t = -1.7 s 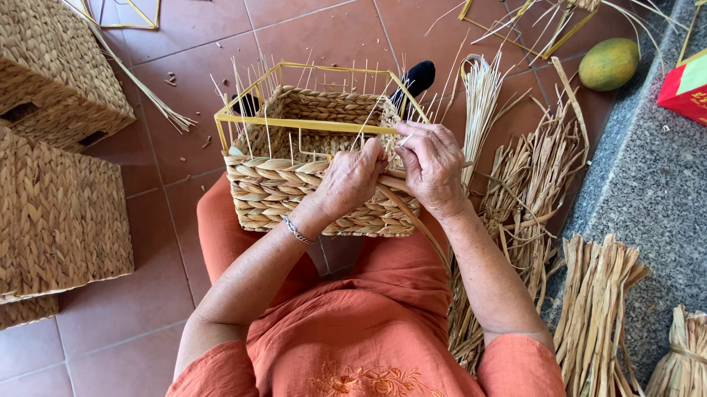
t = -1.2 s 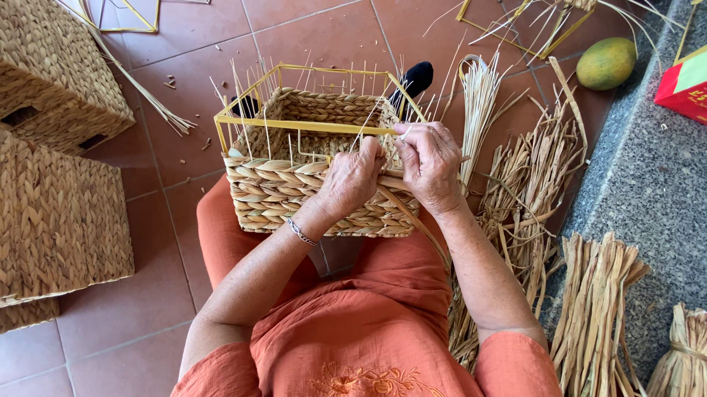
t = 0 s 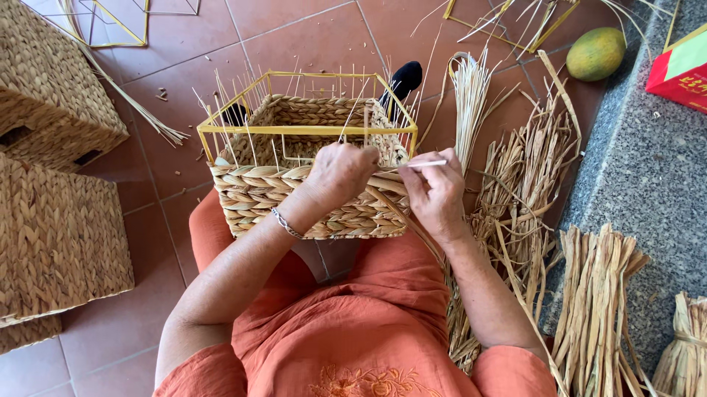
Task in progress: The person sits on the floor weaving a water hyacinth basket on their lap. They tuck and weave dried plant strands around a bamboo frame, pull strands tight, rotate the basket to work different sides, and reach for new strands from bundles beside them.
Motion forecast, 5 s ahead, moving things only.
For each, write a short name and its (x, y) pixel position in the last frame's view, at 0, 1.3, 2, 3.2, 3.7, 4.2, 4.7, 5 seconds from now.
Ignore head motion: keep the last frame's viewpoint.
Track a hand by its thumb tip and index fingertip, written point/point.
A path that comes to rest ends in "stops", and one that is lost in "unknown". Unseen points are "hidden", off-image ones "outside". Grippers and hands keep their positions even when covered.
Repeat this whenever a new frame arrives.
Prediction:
left hand: (372, 166)/(366, 166) (386, 167)/(387, 160) (381, 182)/(385, 178) (389, 175)/(389, 174) (386, 177)/(401, 145) (400, 181)/(407, 174) (381, 193)/(394, 183) (390, 170)/(387, 168)
right hand: (399, 171)/(407, 172) (394, 222)/(403, 215) (416, 152)/(418, 143) (422, 154)/(422, 147) (417, 164)/(420, 157) (416, 174)/(421, 168) (402, 176)/(419, 176) (404, 187)/(420, 189)

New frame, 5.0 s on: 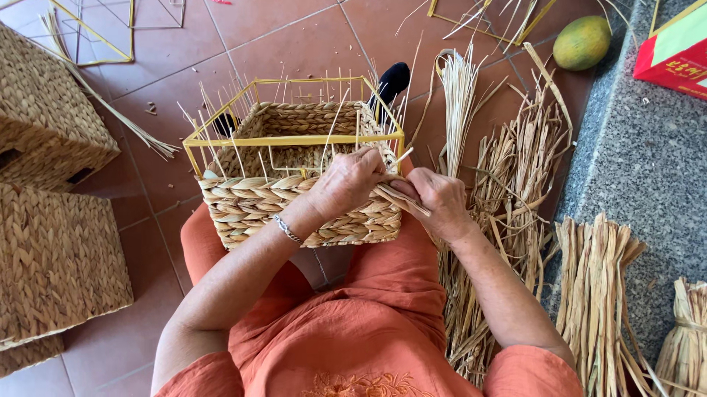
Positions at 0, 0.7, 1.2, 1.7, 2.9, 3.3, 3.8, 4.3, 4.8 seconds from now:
long tan hyacinth strand: hidden hidden hidden (512, 195) (519, 219) (245, 165) (323, 144) (458, 158) (450, 178)
left hand: (379, 171)/(376, 169) (375, 166)/(378, 156) (382, 161)/(380, 155) (389, 184)/(396, 165) (392, 177)/(389, 163) (298, 214)/(308, 202) (220, 176)/(207, 168) (212, 182)/(201, 172) (358, 195)/(362, 183)
right hand: (395, 187)/(411, 188) (397, 212)/(403, 194) (411, 166)/(411, 157) (412, 167)/(419, 159) (393, 153)/(384, 144) (426, 160)/(420, 146) (444, 142)/(426, 151) (483, 155)/(471, 154) (491, 172)/(487, 168)

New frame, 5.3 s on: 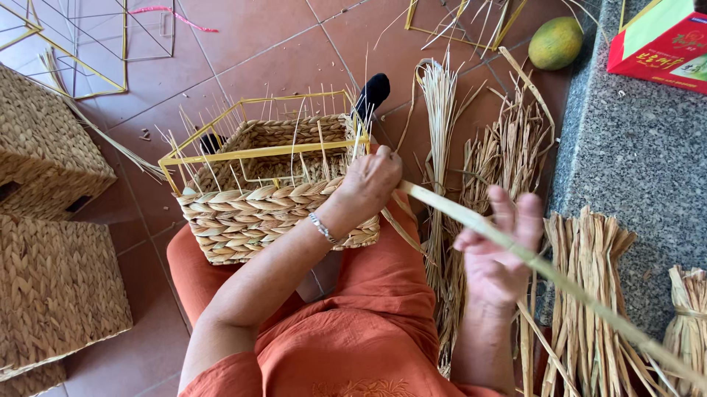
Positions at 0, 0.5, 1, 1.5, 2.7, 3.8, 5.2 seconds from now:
woven basket with yellow frame: (274, 179) (272, 180) (274, 180) (276, 176) (279, 174) (282, 169) (287, 168)
long tan hyacinth strand: (541, 267) (334, 297) (331, 303) (354, 300) (362, 302) (335, 299) (209, 207)
left hand: (392, 180)/(388, 166) (359, 195)/(366, 176) (354, 195)/(356, 185) (364, 210)/(373, 190) (367, 199)/(364, 191) (275, 216)/(291, 208) (309, 198)/(281, 170)
right hand: (496, 257)/(505, 215) (372, 200)/(383, 175) (385, 167)/(379, 168) (379, 155)/(387, 138) (372, 163)/(377, 163) (379, 179)/(369, 162) (372, 173)/(367, 163)

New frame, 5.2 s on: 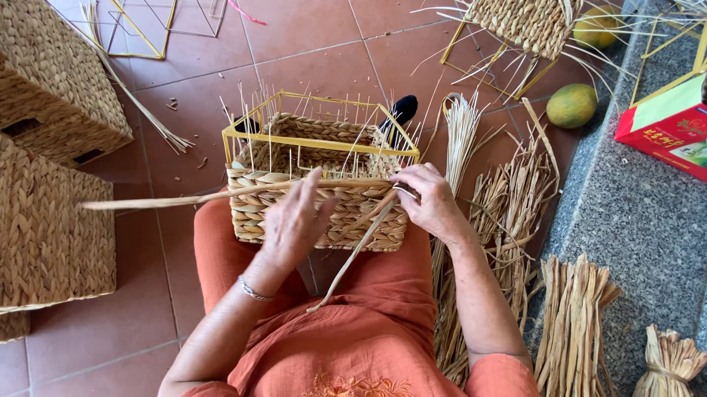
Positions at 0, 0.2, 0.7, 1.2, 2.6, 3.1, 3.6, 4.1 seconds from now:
woven basket with yellow frame: (318, 171) (319, 171) (318, 179) (301, 183) (321, 168) stops
long tan hyacinth strand: (237, 192) (277, 202) (263, 193) (267, 192) (267, 183) (269, 186) (259, 187) (262, 186)
pale bent hyacinth strand: (511, 309) (511, 309) (511, 309) (514, 359) (139, 273) (244, 197) (257, 195) (254, 195)
left hand: (333, 203)/(313, 172) (313, 201)/(304, 187) (279, 191)/(267, 187) (234, 210)/(227, 206) (75, 173)/(66, 154) (388, 179)/(384, 174) (395, 195)/(396, 180) (373, 243)/(387, 220)
right hand: (397, 192)/(395, 182) (395, 176)/(396, 174) (394, 171)/(410, 155) (515, 313)/(518, 313) (400, 173)/(402, 161) (402, 185)/(404, 182) (401, 175)/(406, 172) (389, 165)/(386, 167)

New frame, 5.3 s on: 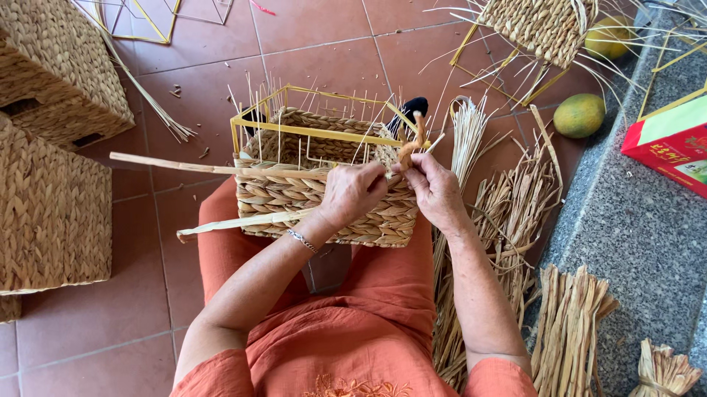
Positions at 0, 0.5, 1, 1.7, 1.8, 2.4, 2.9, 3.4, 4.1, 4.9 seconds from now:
long tan hyacinth strand: (243, 172) (240, 211) (247, 205) (245, 219) (252, 215) (233, 188) (351, 72) (315, 86) (240, 213) (242, 194)
pale bent hyacinth strand: (276, 217) (256, 226) (248, 227) (243, 243) (249, 241) (232, 219) (290, 171) (283, 171) (257, 219) (260, 211)
left hand: (379, 178)/(375, 180) (335, 183)/(336, 156) (335, 189)/(340, 170) (317, 213)/(331, 196) (331, 228)/(330, 198) (305, 182)/(316, 159) (364, 178)/(369, 149) (368, 196)/(370, 193) (327, 198)/(331, 189) (342, 201)/(346, 178)
right hand: (403, 169)/(402, 162) (389, 179)/(386, 172) (387, 168)/(393, 169) (382, 159)/(391, 152) (385, 157)/(382, 163) (379, 191)/(374, 171) (392, 169)/(397, 163) (380, 167)/(384, 163) (377, 166)/(382, 169) (372, 192)/(367, 174)

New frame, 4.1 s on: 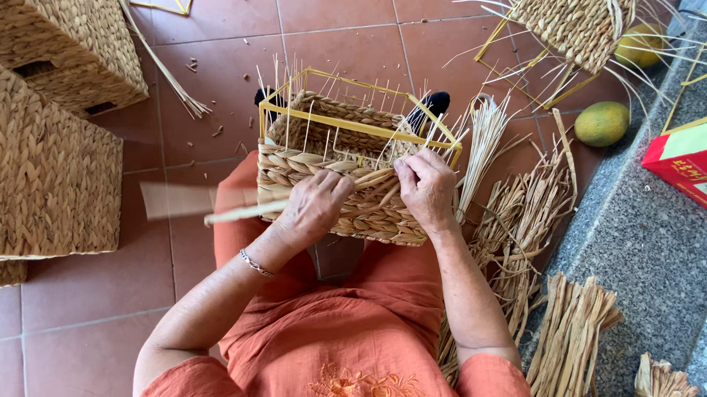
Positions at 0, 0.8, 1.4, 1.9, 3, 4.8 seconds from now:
woven basket with yellow frame: (351, 158) (353, 156) (355, 154) (353, 155) (350, 179) (354, 155)
long tan hyacinth strand: (254, 198) (258, 181) (260, 194) (257, 224) (326, 218) (277, 206)
pale bent hyacinth strand: (271, 206) (276, 199) (278, 205) (282, 221) hidden (294, 210)
long dried hyacinth strand: hidden hidden hidden hidden (519, 312) (117, 116)
left hand: (342, 190)/(347, 182) (358, 195)/(365, 173) (385, 149)/(383, 138) (379, 201)/(382, 191) (334, 176)/(334, 177) (161, 146)/(156, 128)
right hand: (396, 162)/(400, 165) (390, 189)/(387, 170) (393, 174)/(396, 161) (382, 163)/(388, 166) (510, 297)/(514, 296) (382, 171)/(386, 154)

